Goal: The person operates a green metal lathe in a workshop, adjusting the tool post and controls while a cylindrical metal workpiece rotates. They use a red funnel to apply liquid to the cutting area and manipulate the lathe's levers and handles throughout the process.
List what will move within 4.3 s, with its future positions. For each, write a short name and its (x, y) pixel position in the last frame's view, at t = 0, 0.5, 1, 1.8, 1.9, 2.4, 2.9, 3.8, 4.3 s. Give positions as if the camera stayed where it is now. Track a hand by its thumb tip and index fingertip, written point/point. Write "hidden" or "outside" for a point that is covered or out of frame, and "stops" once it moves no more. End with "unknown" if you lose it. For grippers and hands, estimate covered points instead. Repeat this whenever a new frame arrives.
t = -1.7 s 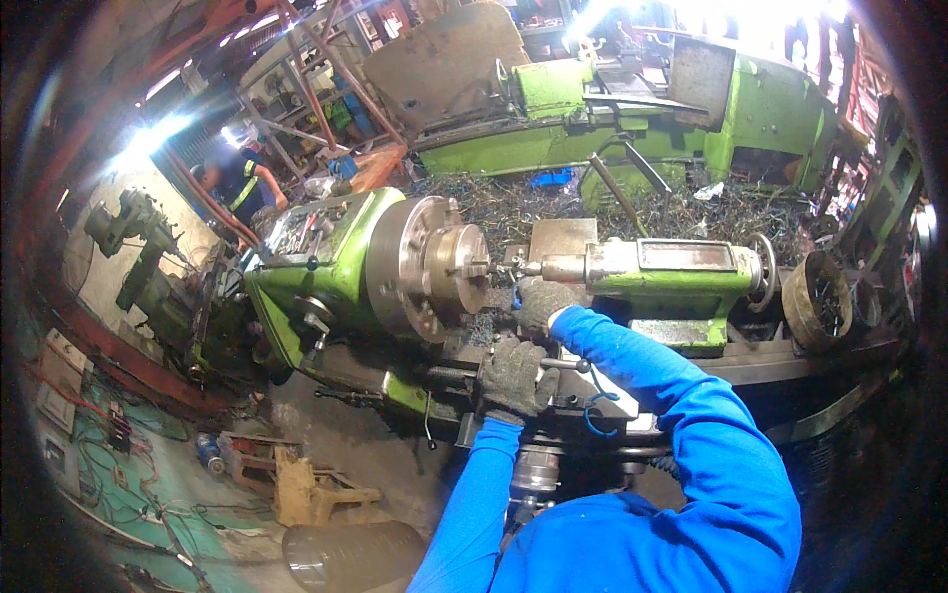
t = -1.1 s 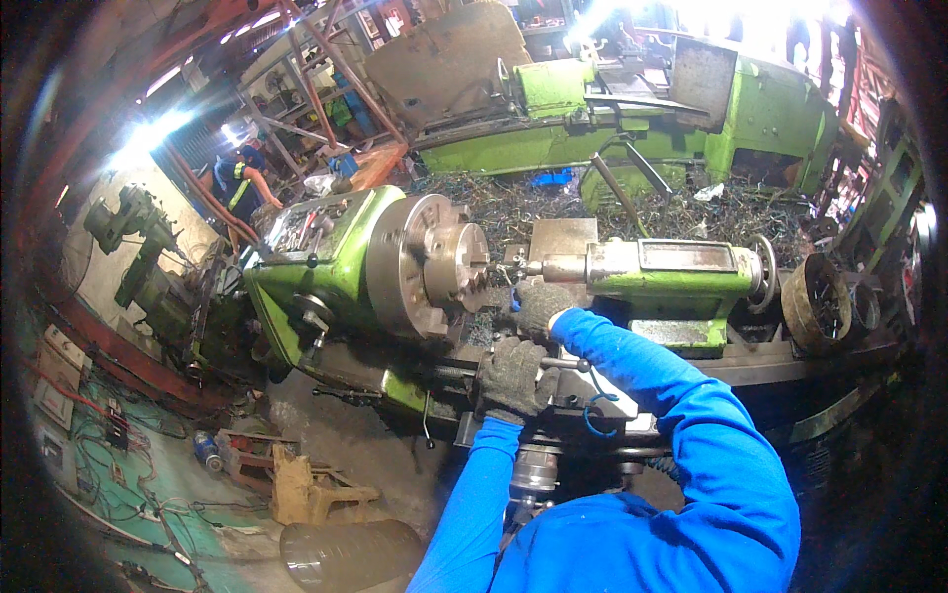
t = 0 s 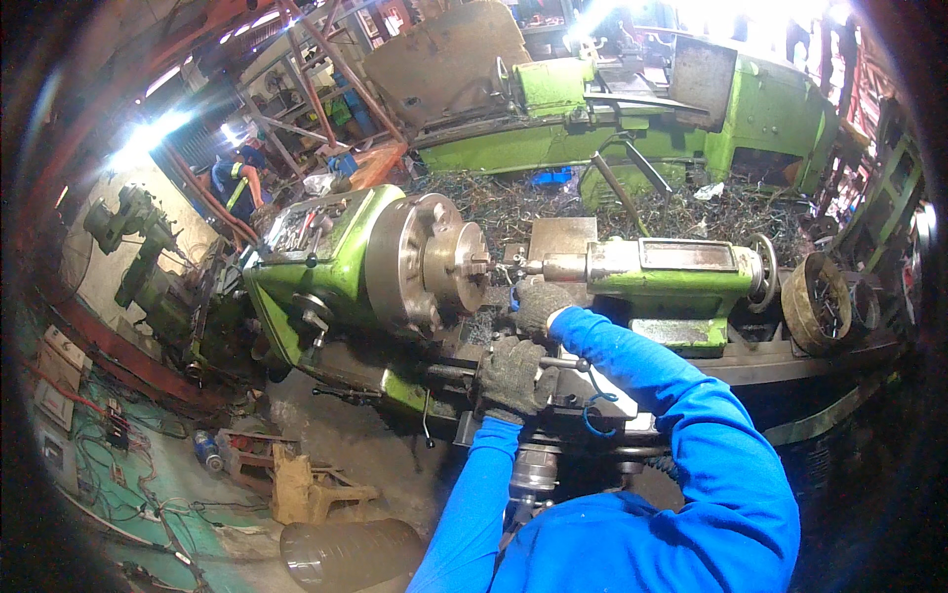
blue air blow gun: (514, 296) (512, 298) (510, 298) (511, 300) (512, 300) (512, 299) (615, 304) (541, 348) (541, 348)
left hand: (556, 369)/(539, 353) (555, 369)/(538, 350) (555, 369)/(539, 352) (555, 368)/(538, 353) (555, 368)/(539, 352) (556, 367)/(539, 354) (556, 368)/(542, 348) (524, 374)/(499, 355) (514, 377)/(497, 370)
right hand: (512, 316)/(522, 294) (512, 315)/(519, 295) (513, 316)/(519, 296) (513, 317)/(520, 296) (513, 315)/(520, 295) (511, 310)/(520, 294) (589, 303)/(598, 282) (762, 296)/(768, 289) (772, 261)/(773, 252)

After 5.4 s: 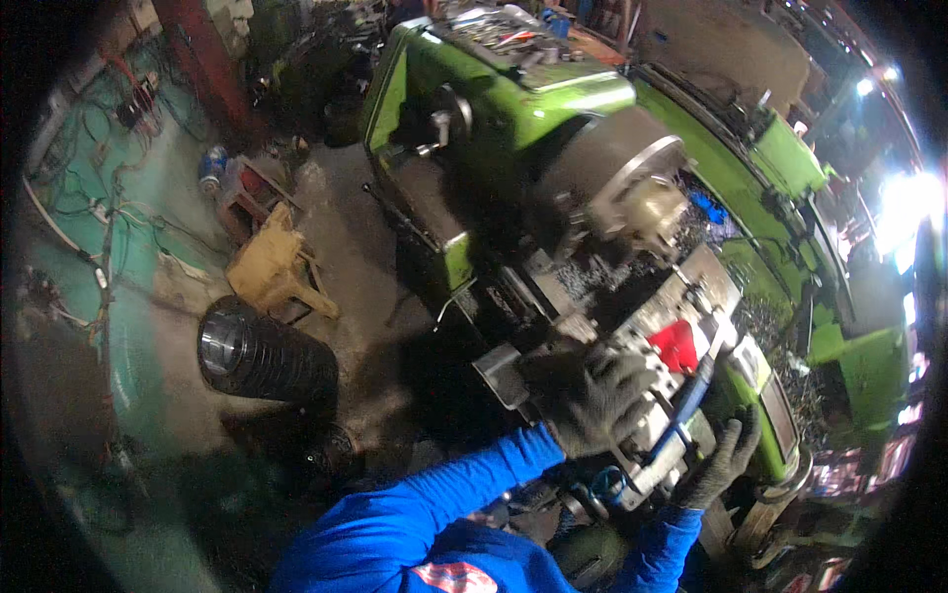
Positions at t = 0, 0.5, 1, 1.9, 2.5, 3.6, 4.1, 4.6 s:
long T-handle chuck key: (397, 219) (397, 219) (397, 219) (397, 219) (397, 219) (382, 205) (384, 128) (448, 288)
metal gear lever with black knob: (496, 59) (496, 59) (496, 59) (521, 57) (501, 56) stops
left hand: (637, 395)/(643, 377) (448, 326)/(432, 323) (451, 323)/(453, 332) (528, 79)/(526, 76) (408, 147)/(406, 149) (379, 189)/(386, 194) (385, 160)/(390, 172) (466, 333)/(478, 326)
right hand: (735, 424)/(750, 407) (740, 441)/(751, 438) (733, 446)/(737, 445) (714, 462)/(722, 461) (714, 475)/(716, 482) (718, 466)/(725, 467) (710, 489)/(735, 496) (467, 343)/(493, 330)

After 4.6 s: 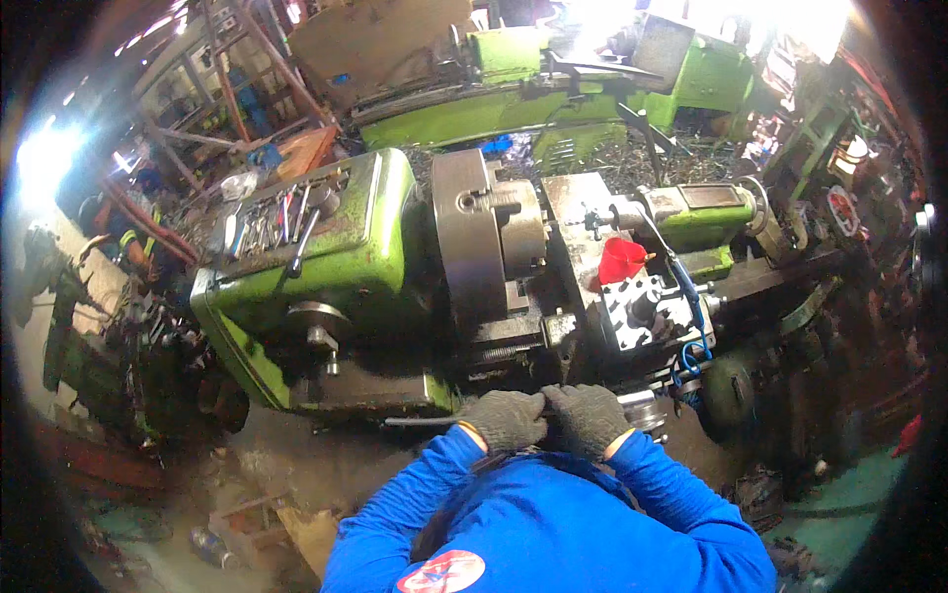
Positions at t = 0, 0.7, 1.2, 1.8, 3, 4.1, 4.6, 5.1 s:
long T-handle chuck key: (496, 420) (623, 367) (613, 336) (578, 313) (579, 278) (534, 167) (556, 183) (577, 162)
round metal lathe chuck: (486, 237) (486, 224) (485, 218) (486, 223) (481, 221) (498, 223) (492, 238) (492, 238)
left hand: (538, 421)/(533, 409) (472, 283)/(454, 249) (504, 245)/(462, 202) (505, 223)/(467, 184) (506, 238)/(464, 196) (504, 203)/(457, 161) (514, 157)/(507, 153) (517, 151)/(506, 144)
right hand: (550, 424)/(549, 399) (606, 445)/(613, 454) (617, 410)/(625, 408) (614, 370)/(627, 361) (620, 333)/(632, 329) (571, 203)/(576, 198) (616, 228)/(629, 224) (648, 188)/(657, 186)

